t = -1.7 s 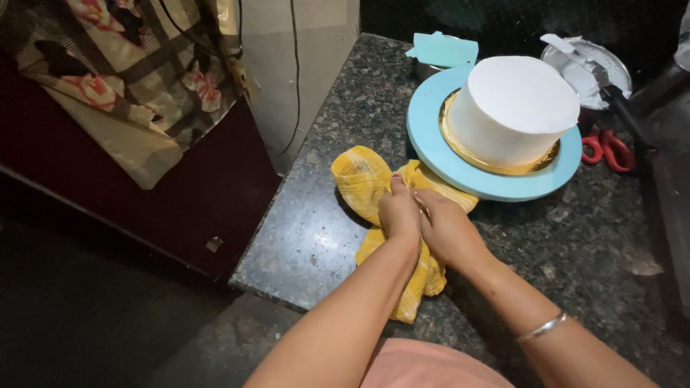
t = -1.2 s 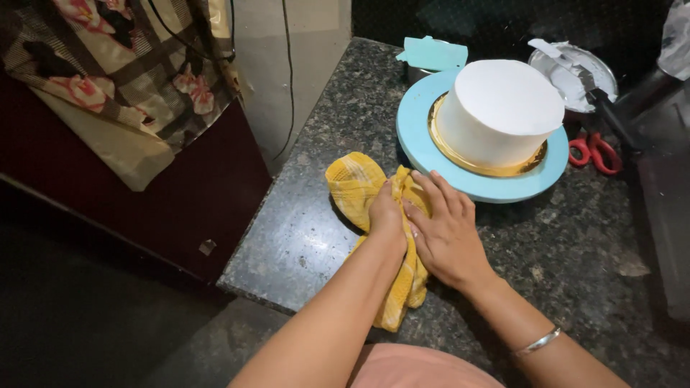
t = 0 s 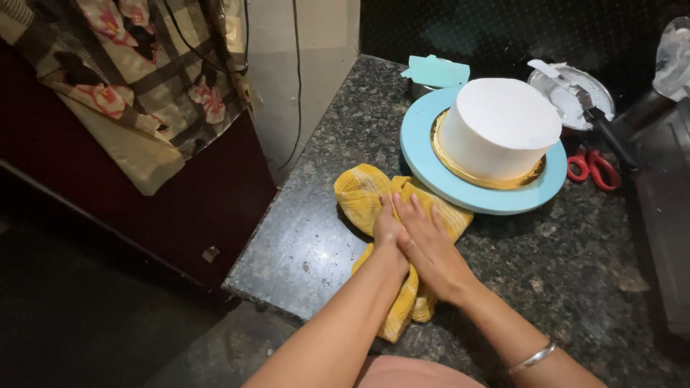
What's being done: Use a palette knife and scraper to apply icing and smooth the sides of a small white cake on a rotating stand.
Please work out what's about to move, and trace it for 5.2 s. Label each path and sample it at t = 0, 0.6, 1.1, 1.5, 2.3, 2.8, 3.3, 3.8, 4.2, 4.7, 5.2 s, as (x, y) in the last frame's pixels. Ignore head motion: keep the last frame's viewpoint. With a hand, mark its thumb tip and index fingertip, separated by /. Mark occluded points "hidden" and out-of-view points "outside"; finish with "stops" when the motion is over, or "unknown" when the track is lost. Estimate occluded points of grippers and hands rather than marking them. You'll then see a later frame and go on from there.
yellow checked towel: (377, 207) (407, 233) (417, 230) (416, 233) (402, 213) (412, 266) (390, 237) (407, 250) (390, 228) (418, 246) (403, 234)
left hand: (384, 198)/(411, 194) (384, 197)/(410, 191) (410, 197)/(431, 191) (400, 196)/(426, 193) (412, 204)/(425, 223) (403, 206)/(437, 206) (390, 195)/(414, 205) (395, 208)/(423, 197) (405, 203)/(427, 199) (406, 203)/(428, 197) (402, 206)/(425, 212)
right hand: (398, 237)/(399, 197) (446, 213)/(402, 206) (428, 227)/(430, 217) (423, 249)/(414, 225) (420, 235)/(424, 194) (411, 243)/(399, 205) (382, 261)/(387, 194) (413, 225)/(400, 191) (424, 229)/(411, 195) (436, 230)/(431, 220) (413, 241)/(422, 209)

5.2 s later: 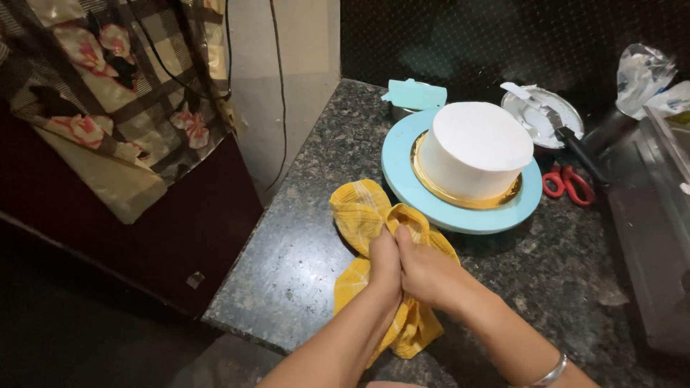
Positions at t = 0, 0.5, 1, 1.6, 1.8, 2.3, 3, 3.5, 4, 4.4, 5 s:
yellow checked towel: (388, 253) (411, 270) (419, 274) (426, 272) (421, 275) (420, 276) (416, 274) (412, 282) (406, 288) (443, 258) (443, 258)
left hand: (387, 225)/(409, 231) (399, 221)/(418, 233) (441, 231)/(448, 226) (458, 244)/(467, 236) (444, 232)/(454, 236) (438, 211)/(433, 223) (411, 204)/(402, 205) (418, 199)/(409, 202) (419, 182)/(409, 185) (442, 150)/(435, 153) (555, 30)/outside
right hand: (398, 260)/(406, 228) (432, 297)/(409, 250) (458, 222)/(477, 212) (469, 205)/(469, 217) (459, 204)/(466, 221) (447, 217)/(454, 207) (425, 246)/(428, 218) (430, 262)/(418, 234) (413, 250)/(422, 252) (433, 223)/(433, 209) (538, 79)/(544, 41)

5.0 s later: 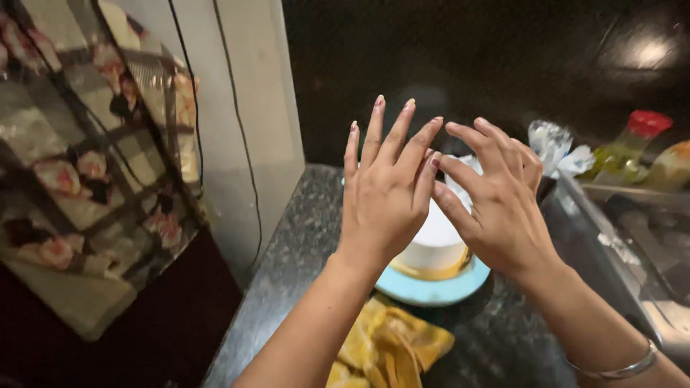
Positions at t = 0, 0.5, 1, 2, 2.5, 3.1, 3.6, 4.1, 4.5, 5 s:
left hand: (434, 159)/(436, 119) (510, 43)/outside (515, 34)/outside (520, 42)/outside (525, 29)/outside (518, 55)/outside (487, 156)/(489, 105) (479, 189)/(474, 142) (475, 208)/(474, 164) (475, 211)/(472, 167)
right hand: (433, 193)/(434, 160) (497, 80)/(508, 6) (502, 71)/outside (511, 75)/outside (517, 65)/outside (509, 95)/(531, 7) (487, 176)/(505, 105) (478, 207)/(493, 139) (477, 226)/(484, 160) (477, 230)/(484, 164)

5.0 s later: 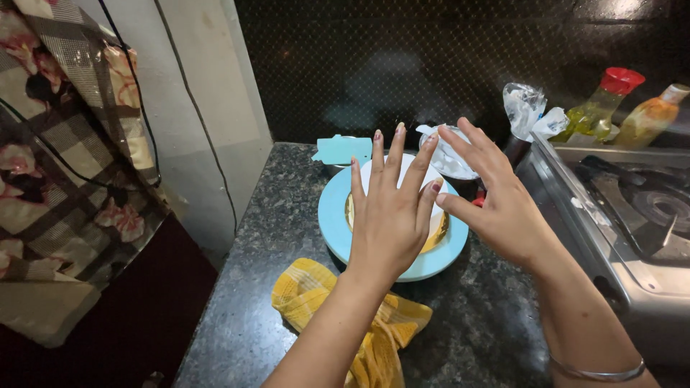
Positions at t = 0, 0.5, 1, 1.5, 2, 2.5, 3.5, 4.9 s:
yellow checked towel: (382, 329) (382, 329) (382, 329) (382, 329) (382, 329) (382, 329) (382, 329) (378, 355)
blue turntable with white cake: (395, 216) (395, 216) (395, 216) (395, 211) (395, 214) (394, 209) (397, 198) (404, 213)
left hand: (437, 184)/(432, 135) (368, 179)/(344, 158) (316, 184)/(317, 177) (307, 188)/(342, 183) (307, 203)/(340, 192) (293, 197)/(327, 198) (351, 247)/(357, 248) (395, 269)/(395, 270)
right hand: (440, 203)/(446, 130) (492, 176)/(483, 162) (497, 184)/(477, 198) (494, 188)/(476, 202) (483, 195)/(454, 209) (486, 196)/(453, 208) (463, 245)/(460, 239) (417, 278)/(427, 272)

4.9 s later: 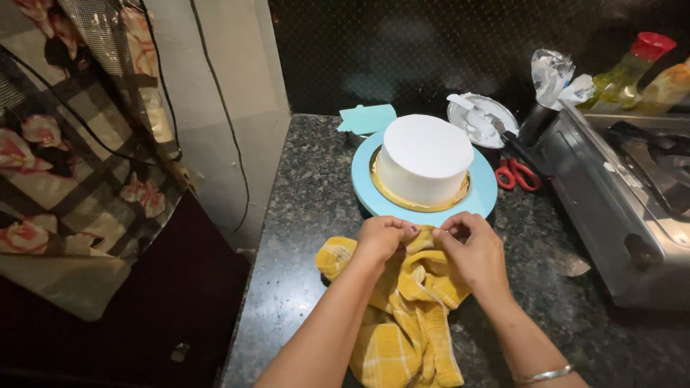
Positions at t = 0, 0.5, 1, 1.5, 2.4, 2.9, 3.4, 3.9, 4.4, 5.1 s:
yellow checked towel: (404, 302) (413, 294) (412, 290) (414, 291) (415, 285) (415, 287) (417, 287) (439, 274) stops
black-handled palette knife: (506, 136) (506, 136) (506, 136) (506, 136) (506, 136) (506, 136) (506, 136) (506, 136) (572, 181) (572, 172)
left hand: (414, 229)/(413, 231) (424, 231)/(424, 231) (385, 204)/(385, 220) (390, 210)/(378, 217) (389, 209)/(381, 214) (388, 211)/(379, 214) (393, 213)/(390, 222) (423, 225)/(426, 239) (470, 211)/(472, 219) (498, 205)/(495, 214)
right hand: (438, 233)/(446, 228) (435, 219)/(433, 227) (453, 205)/(458, 205) (454, 213)/(458, 202) (463, 213)/(472, 202) (457, 212)/(475, 206) (472, 214)/(472, 211) (499, 215)/(501, 213) (534, 212)/(558, 185) (559, 186)/(569, 152)

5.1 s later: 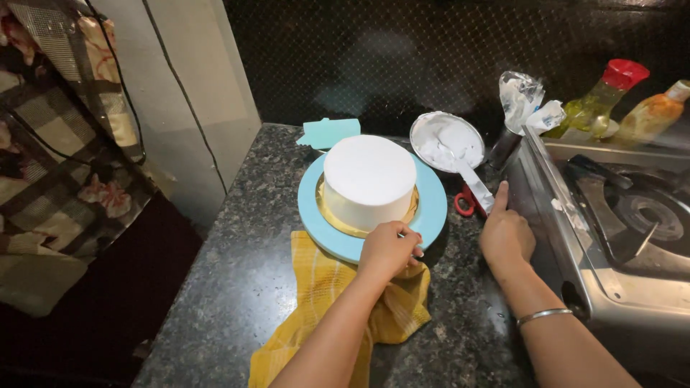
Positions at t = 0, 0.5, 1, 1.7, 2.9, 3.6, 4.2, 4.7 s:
blue turntable with white cake: (372, 198) (372, 198) (372, 198) (372, 198) (372, 198) (360, 196) (347, 207) (326, 195)
black-handled palette knife: (488, 207) (492, 208) (498, 174) (473, 142) (417, 186) (415, 198) (409, 202) (422, 155)
left hand: (419, 236)/(417, 244) (421, 237)/(416, 246) (485, 241)/(453, 219) (476, 209)/(463, 195) (340, 157)/(337, 171) (332, 159)/(329, 174) (320, 145)/(318, 159) (310, 113)/(309, 127)
right hand: (497, 218)/(510, 182) (491, 218)/(521, 190) (494, 176)/(535, 142) (460, 163)/(451, 170) (430, 204)/(440, 203) (428, 215)/(447, 214) (430, 222)/(442, 222) (443, 184)/(470, 182)

